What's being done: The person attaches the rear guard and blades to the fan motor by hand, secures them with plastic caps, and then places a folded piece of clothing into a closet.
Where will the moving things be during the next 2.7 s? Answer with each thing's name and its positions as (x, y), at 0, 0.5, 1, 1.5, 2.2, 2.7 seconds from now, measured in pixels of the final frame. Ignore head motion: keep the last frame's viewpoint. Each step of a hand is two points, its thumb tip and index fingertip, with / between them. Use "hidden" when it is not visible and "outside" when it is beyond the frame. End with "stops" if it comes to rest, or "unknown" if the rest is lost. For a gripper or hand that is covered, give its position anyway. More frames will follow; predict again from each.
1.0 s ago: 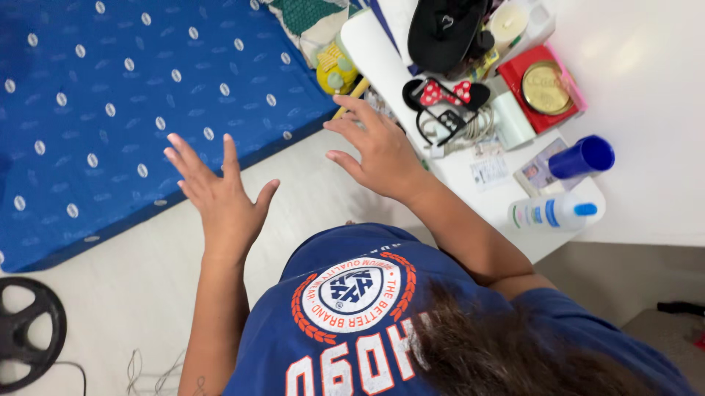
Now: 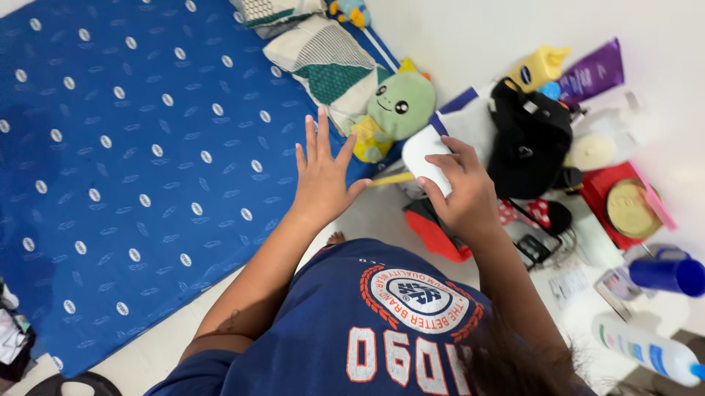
left hand: (368, 188)/(354, 137) (288, 163)/(243, 114) (246, 219)/(172, 200) (249, 278)/(175, 288) outside outside
right hand: (422, 181)/(429, 161) (341, 127)/(337, 80) (283, 162)/(250, 104) (279, 204)/(234, 165) (214, 341)/(151, 345) outside

